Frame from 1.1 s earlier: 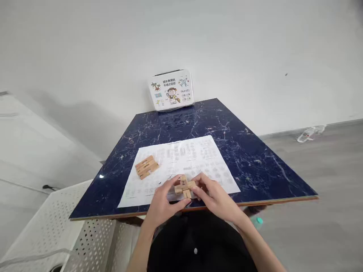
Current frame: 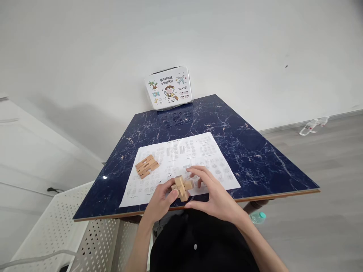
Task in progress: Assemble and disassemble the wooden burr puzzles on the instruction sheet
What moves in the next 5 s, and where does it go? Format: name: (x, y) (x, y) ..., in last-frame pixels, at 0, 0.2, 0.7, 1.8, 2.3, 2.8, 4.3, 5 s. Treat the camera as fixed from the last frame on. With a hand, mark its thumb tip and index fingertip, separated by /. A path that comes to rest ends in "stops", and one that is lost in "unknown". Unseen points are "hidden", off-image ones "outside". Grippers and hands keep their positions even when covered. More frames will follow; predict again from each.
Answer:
small light wooden burr puzzle: (182, 187) (183, 189) (173, 179) (186, 185) (187, 184) (188, 180) (165, 157) (152, 155)
short light wooden puzzle block: hidden (184, 191) (196, 174) hidden (192, 174) (192, 174) hidden hidden
flat wooden slat with side notch: (145, 162) (145, 162) (145, 162) (145, 162) (145, 162) (145, 162) (145, 162) (128, 167)
flat wooden slat with long slot: (147, 166) (147, 166) (147, 166) (147, 166) (147, 166) (147, 166) (147, 166) (129, 172)
flat wooden slat with slot and notch: (150, 171) (150, 171) (150, 171) (150, 171) (150, 171) (150, 171) (150, 171) (130, 177)
left hand: (179, 188)/(187, 183) (184, 191)/(188, 187) (172, 180)/(174, 175) (190, 195)/(182, 176) (188, 191)/(183, 174) (185, 186)/(184, 171) (170, 159)/(170, 152) (159, 159)/(156, 150)
right hand: (186, 203)/(185, 171) (187, 204)/(179, 176) (194, 181)/(197, 163) (196, 178)/(193, 179) (202, 167)/(200, 174) (198, 169)/(195, 168) (201, 173)/(197, 168) (198, 176)/(194, 172)

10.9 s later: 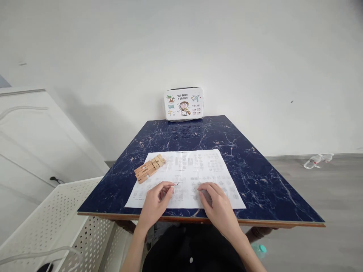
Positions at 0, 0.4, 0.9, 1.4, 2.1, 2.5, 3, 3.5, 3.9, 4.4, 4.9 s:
flat wooden slat with side notch: (142, 168) (142, 168) (145, 166) (142, 173) (151, 180) stops
flat wooden slat with long slot: (145, 172) (145, 172) (147, 170) (144, 178) (153, 186) stops
flat wooden slat with slot and notch: (147, 177) (147, 177) (148, 175) (146, 183) (154, 193) stops
left hand: (174, 188)/(175, 186) (173, 189)/(174, 188) (153, 175)/(146, 162) (147, 182)/(138, 171) (154, 194)/(147, 180) (154, 194)/(147, 179) (155, 194)/(147, 179) (156, 194)/(148, 179) (157, 194)/(148, 180) (157, 195)/(149, 180) (157, 196)/(155, 185)

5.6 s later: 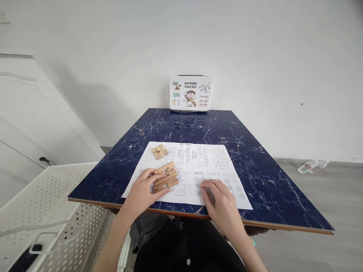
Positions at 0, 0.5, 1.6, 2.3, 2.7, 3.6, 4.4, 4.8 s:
flat wooden slat with side notch: (164, 169) (181, 170) (176, 168) stops
flat wooden slat with long slot: (165, 177) (185, 178) (186, 177) (186, 176) (186, 177) (183, 166) (183, 171) (183, 172)
flat wooden slat with slot and notch: (166, 184) (184, 186) (186, 188) (185, 193) (184, 191) (195, 174) stops
left hand: (168, 188)/(166, 176) (185, 185)/(184, 175) (175, 180)/(178, 175) (177, 179)/(178, 174) (189, 181)/(182, 179) (184, 175)/(187, 170) (186, 181)/(184, 163) (186, 182)/(187, 162)
right hand: (205, 190)/(200, 189) (205, 190)/(200, 188) (188, 192)/(187, 185) (185, 197)/(188, 193) (189, 192)/(191, 197) (205, 178)/(198, 176) (203, 180)/(196, 179) (203, 180)/(196, 179)

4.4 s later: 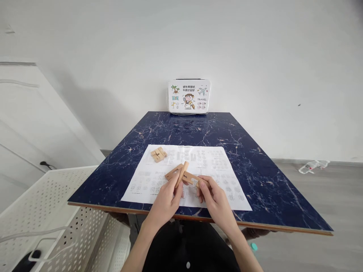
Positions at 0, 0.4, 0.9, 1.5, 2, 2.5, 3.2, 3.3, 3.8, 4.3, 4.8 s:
flat wooden slat with long slot: (182, 174) (182, 174) (185, 175) (184, 175) (184, 174) (190, 179) (193, 182) (193, 182) (200, 184) (204, 188) (205, 190)
flat wooden slat with slot and notch: (193, 180) (193, 180) (194, 179) (194, 179) (193, 179) (192, 182) (188, 181) (188, 182) (195, 179) (198, 183) (198, 188)
left hand: (184, 183)/(183, 165) (185, 184)/(185, 165) (187, 187)/(189, 168) (185, 186)/(184, 168) (186, 187)/(185, 168) (190, 192)/(193, 169) (193, 197)/(197, 173) (193, 197)/(197, 173) (175, 180)/(177, 172) (188, 183)/(189, 168) (208, 201)/(205, 170)
right hand: (201, 182)/(195, 181) (201, 182)/(194, 181) (202, 181)/(196, 180) (202, 181)/(197, 180) (201, 184)/(195, 181) (197, 185)/(192, 183) (196, 186)/(192, 191) (196, 186)/(193, 192) (206, 179)/(206, 195) (208, 179)/(208, 196) (207, 183)/(206, 197)

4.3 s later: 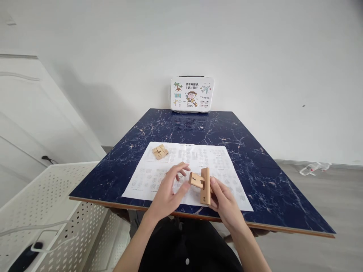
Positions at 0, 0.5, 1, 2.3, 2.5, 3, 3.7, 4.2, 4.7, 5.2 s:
flat wooden slat with side notch: (176, 170) (176, 170) (176, 170) (176, 162) (182, 169) (208, 180) (210, 180) (210, 180) (209, 179) (207, 177)
flat wooden slat with long slot: (205, 186) (206, 188) (206, 189) (209, 179) (209, 175) (213, 170) (213, 169) (212, 170) (206, 183) (203, 181)
flat wooden slat with slot and notch: (200, 181) (200, 186) (199, 186) (206, 173) (206, 169) (207, 165) (207, 166) (206, 167) (203, 171) (202, 174)
left hand: (190, 181)/(190, 166) (210, 199)/(208, 168) (210, 201)/(207, 168) (173, 168)/(176, 177) (179, 174)/(183, 184) (198, 183)/(202, 187) (200, 182)/(199, 184) (200, 181)/(198, 183) (200, 179)/(198, 183) (196, 176)/(195, 182)
right hand: (210, 177)/(210, 194) (209, 181)/(207, 195) (207, 181)/(208, 197) (217, 175)/(215, 194) (215, 173)/(214, 192) (217, 172)/(217, 193) (216, 173)/(221, 197) (216, 173)/(217, 193) (213, 178)/(215, 198) (210, 182)/(206, 199)

